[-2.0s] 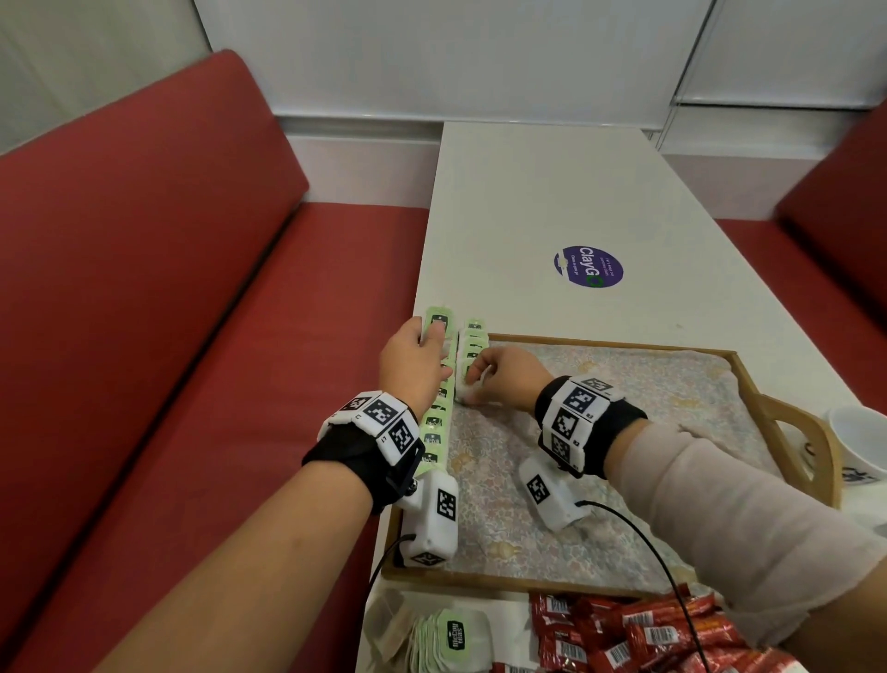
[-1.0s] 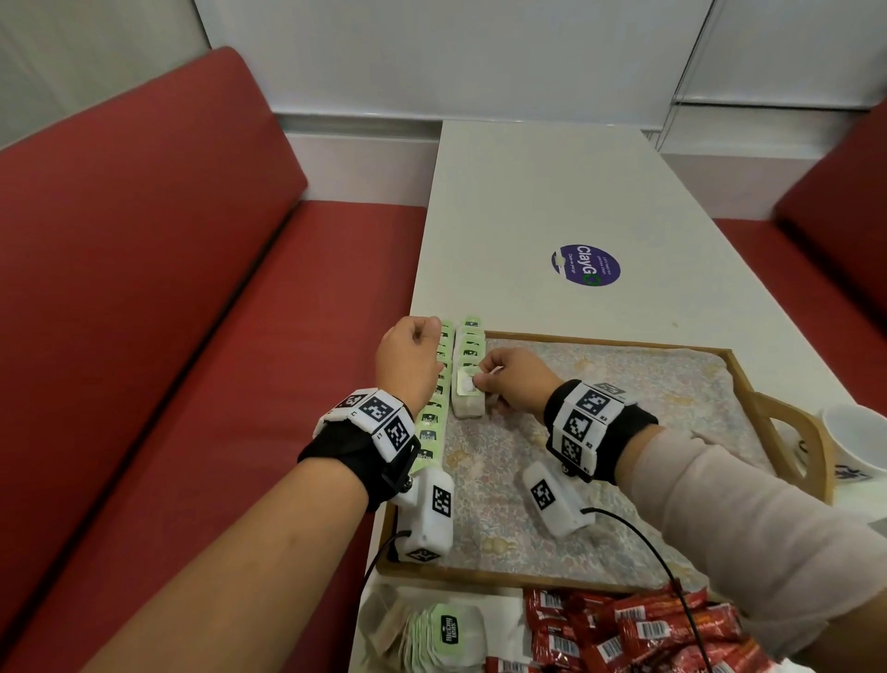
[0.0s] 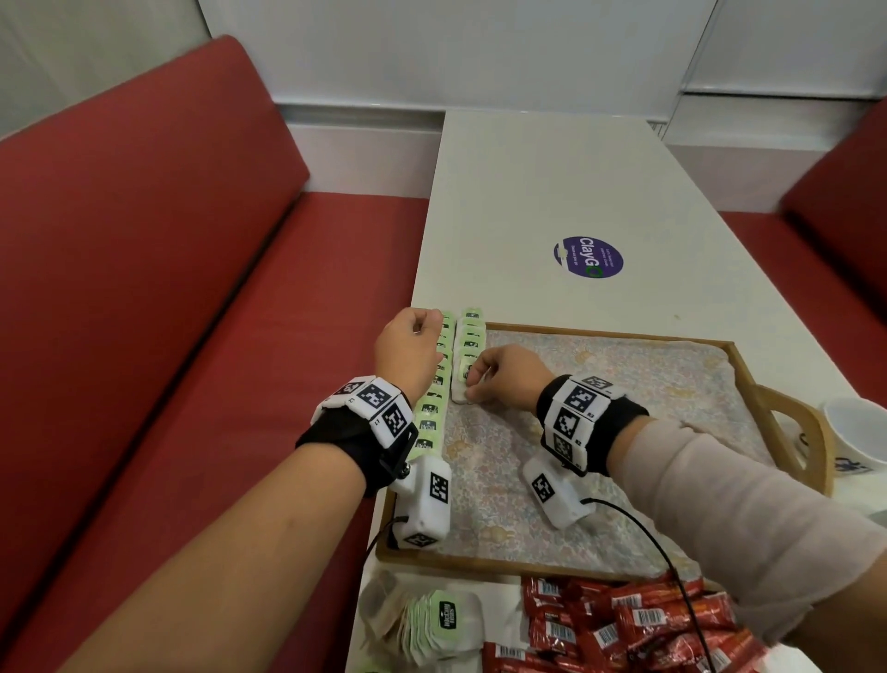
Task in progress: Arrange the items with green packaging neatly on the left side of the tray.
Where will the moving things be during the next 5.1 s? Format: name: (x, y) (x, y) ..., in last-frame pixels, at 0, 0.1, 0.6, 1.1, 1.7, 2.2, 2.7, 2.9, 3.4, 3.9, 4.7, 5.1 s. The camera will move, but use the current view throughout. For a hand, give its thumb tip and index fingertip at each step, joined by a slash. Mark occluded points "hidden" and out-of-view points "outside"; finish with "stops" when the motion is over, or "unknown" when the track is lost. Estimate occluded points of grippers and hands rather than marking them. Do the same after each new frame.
stack of green-tagged tea bags: (443, 624) (443, 624) (443, 624) (443, 624) (429, 622) (464, 628) (457, 519) (453, 486) (414, 372) (422, 344) stops
green-tagged tea bag: hidden hidden hidden hidden hidden hidden hidden hidden (482, 387) (469, 412) (464, 401) (460, 405)
left hand: (434, 309)/(439, 319) (435, 307)/(439, 317) (391, 424)/(404, 415) (383, 586)/(408, 572) (419, 654)/(408, 584) (435, 659)/(425, 583) (481, 556)/(463, 491) (459, 496)/(476, 467) (422, 376)/(434, 363) (429, 346)/(441, 333) (429, 344)/(438, 335) (442, 346)/(444, 333)
right hand: (467, 399)/(473, 388) (464, 397)/(472, 385) (453, 489)/(457, 477) (437, 656)/(409, 571) outside/(434, 597) (472, 620)/(461, 588) (468, 528)/(472, 515) (457, 479)/(465, 472) (485, 360)/(497, 364) (464, 393)/(470, 388) (457, 380)/(476, 370) (443, 333)/(447, 343)

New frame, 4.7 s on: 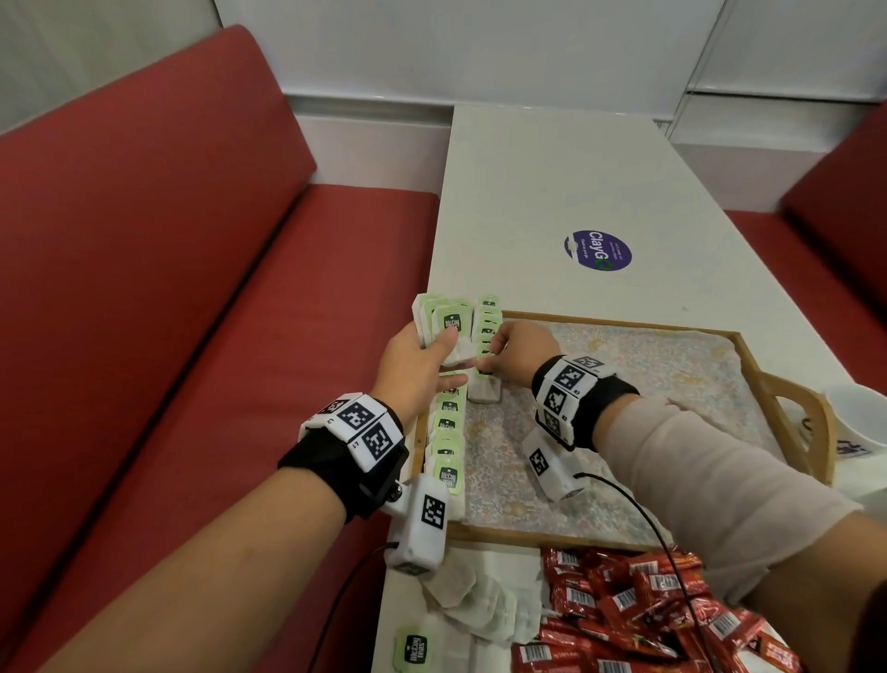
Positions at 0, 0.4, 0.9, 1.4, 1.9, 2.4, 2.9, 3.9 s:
stack of green-tagged tea bags: (443, 326) (445, 325) (428, 316) (429, 317) (432, 321) (451, 325) (441, 317) hidden
green-tagged tea bag: hidden (466, 332) (491, 346) (487, 398) (484, 389) (487, 389) (487, 389) hidden
green-tagged tea bag: hidden hidden hidden hidden hidden hidden (485, 323) (483, 400)
left hand: (454, 327)/(463, 318) (468, 328)/(470, 316) (441, 312)/(452, 313) (441, 314)/(453, 317) (446, 317)/(457, 321) (448, 331)/(472, 322) (439, 315)/(453, 322) (436, 317)/(450, 323)
right hand: (476, 364)/(495, 354) (468, 316)/(471, 326) (499, 333)/(506, 340) (486, 383)/(500, 382) (482, 375)/(500, 372) (471, 309)/(474, 317) (499, 314)/(508, 321) (498, 393)/(503, 392)

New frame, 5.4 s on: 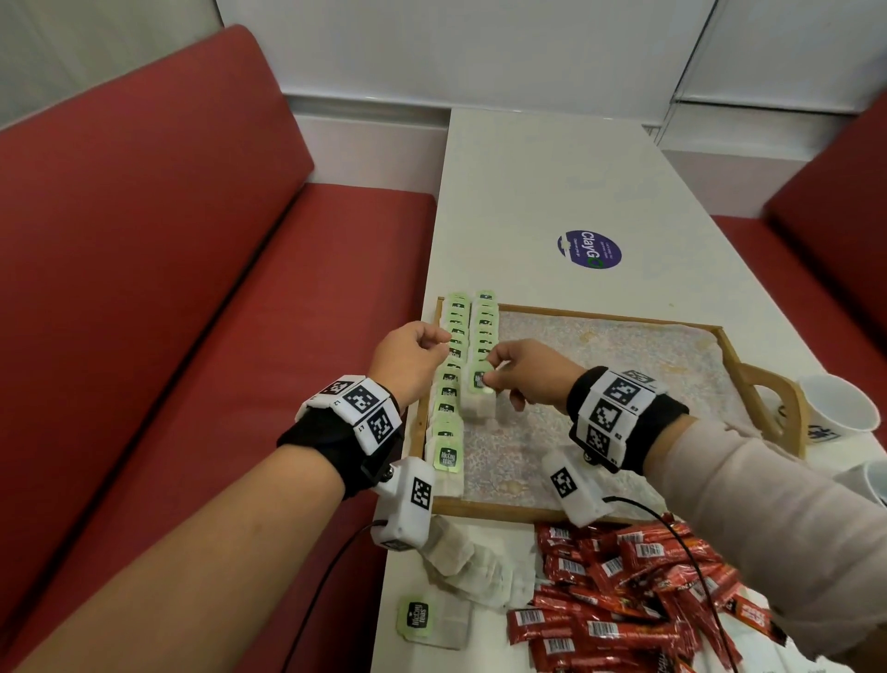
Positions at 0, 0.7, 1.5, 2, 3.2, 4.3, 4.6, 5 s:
loose bunch of tea bags: (477, 566) (477, 566) (477, 566) (477, 566) (478, 568) (456, 540) (467, 537) (436, 523)
left hand: (444, 343)/(450, 337) (441, 345)/(449, 334) (442, 346)/(450, 336) (442, 345)/(449, 335) (431, 549)/(441, 528) (443, 522)/(451, 515) (441, 518)/(456, 507) (464, 547)/(463, 516)
right hand: (481, 377)/(486, 376) (487, 385)/(502, 379) (474, 390)/(496, 400) (462, 419)/(476, 427) (470, 533)/(450, 522) (495, 566)/(492, 553) (487, 540)/(483, 529) (449, 522)/(449, 508)

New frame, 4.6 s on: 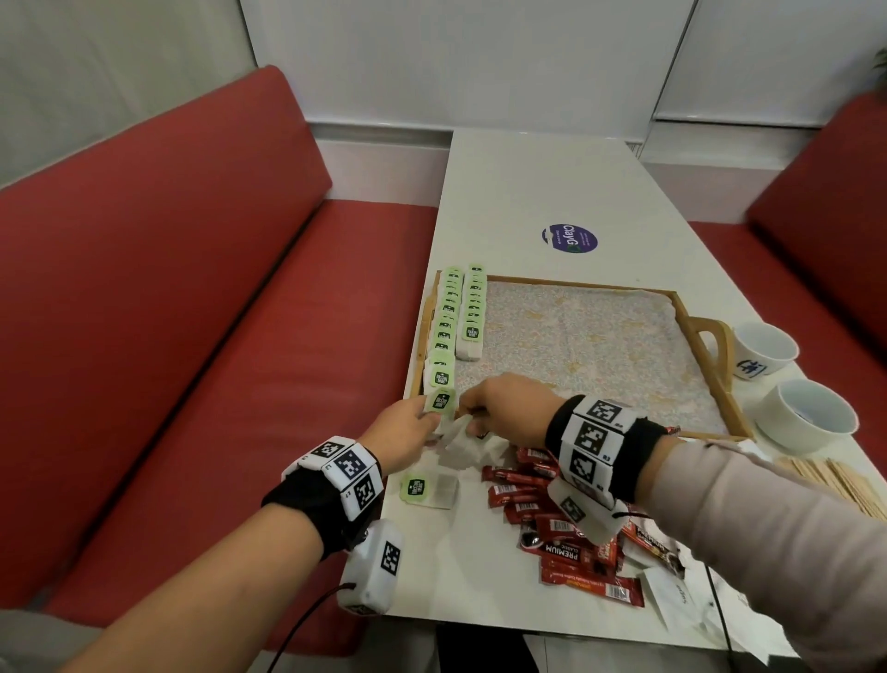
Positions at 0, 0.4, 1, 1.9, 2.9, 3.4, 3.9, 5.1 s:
loose bunch of tea bags: (455, 427) (430, 409) (394, 398) (409, 351) (421, 320) (422, 317) (419, 315) (411, 312)
green-tagged tea bag: (428, 488) (428, 488) (421, 488) (476, 362) (468, 348) (462, 357) hidden hidden
left hand: (434, 415)/(447, 413) (450, 424)/(451, 408) (397, 416)/(398, 395) (414, 368)/(416, 349) (428, 331)/(425, 316) (428, 328)/(426, 312) (430, 327)/(427, 311) (421, 308)/(425, 305)
right hand: (469, 426)/(467, 422) (439, 411)/(440, 402) (435, 493)/(425, 453) (477, 355)/(479, 350) (468, 336)/(478, 329) (468, 369)/(464, 355) (449, 358)/(454, 334) (465, 347)/(468, 338)

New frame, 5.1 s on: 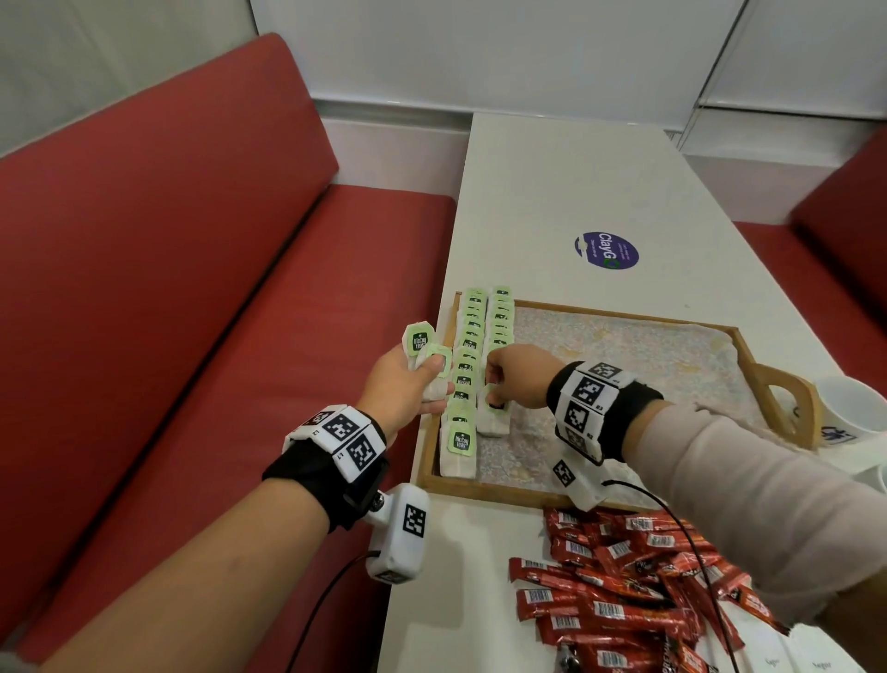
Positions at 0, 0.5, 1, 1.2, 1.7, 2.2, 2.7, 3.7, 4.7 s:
green-tagged tea bag: hidden hidden hidden hidden (493, 398) (493, 416) (493, 416) (495, 420) hidden
green-tagged tea bag: hidden hidden hidden hidden hidden hidden hidden (496, 377) (491, 429)
left hand: (439, 354)/(444, 350) (441, 355)/(448, 351) (440, 354)/(450, 352) (444, 361)/(455, 346) (426, 351)/(440, 350) (429, 354)/(442, 348) (426, 355)/(441, 350) (441, 359)/(446, 369) (447, 356)/(454, 368)
right hand: (489, 396)/(492, 383) (480, 399)/(493, 381) (459, 396)/(476, 384) (460, 351)/(464, 345) (496, 380)/(498, 382) (496, 392)/(495, 395) (489, 390)/(501, 378) (502, 365)/(505, 374) (488, 411)/(501, 405)

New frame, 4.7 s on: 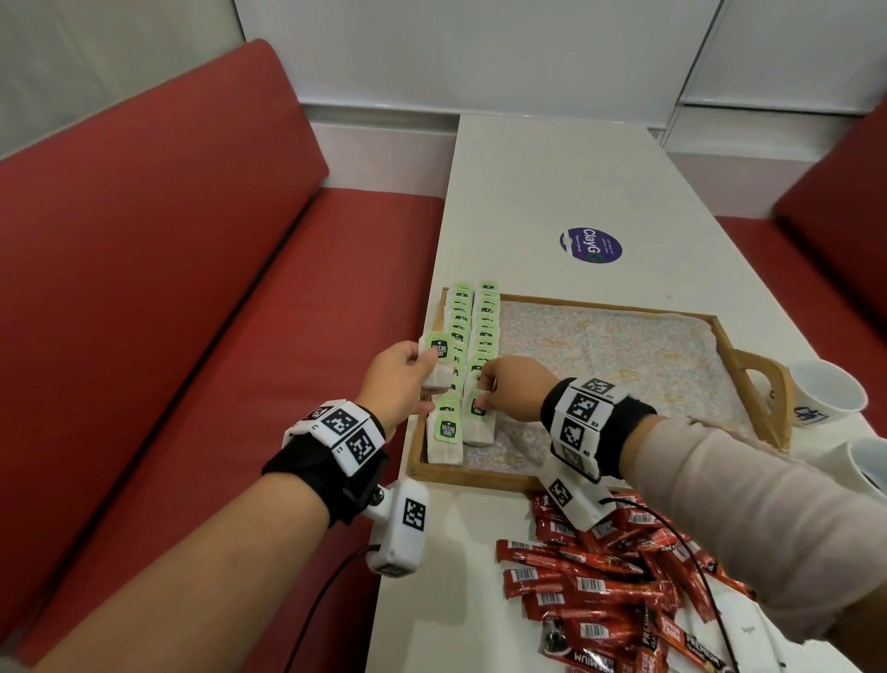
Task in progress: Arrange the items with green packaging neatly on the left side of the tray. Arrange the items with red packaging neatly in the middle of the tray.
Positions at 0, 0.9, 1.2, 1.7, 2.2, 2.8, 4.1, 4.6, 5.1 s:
green-tagged tea bag: (437, 358) (478, 410) (484, 442) (480, 437) (479, 438) hidden (493, 451) stops
bunch of red coffee sachets: hidden hidden hidden hidden hidden (615, 518) (607, 518) (618, 478) (619, 437)
left hand: (433, 347)/(440, 359) (442, 364)/(448, 358) (454, 398)/(454, 384) (458, 430)/(460, 412) (450, 448)/(459, 425) (525, 467)/(523, 448) (589, 557)/(578, 492) (614, 538)/(568, 461) (643, 490)/(601, 421)
right hand: (475, 401)/(487, 395) (479, 399)/(482, 399) (485, 429)/(483, 421) (474, 423)/(494, 429) (475, 455)/(490, 442) (570, 448)/(585, 453) (630, 538)/(616, 484) (622, 495)/(633, 475) (595, 462)/(582, 470)

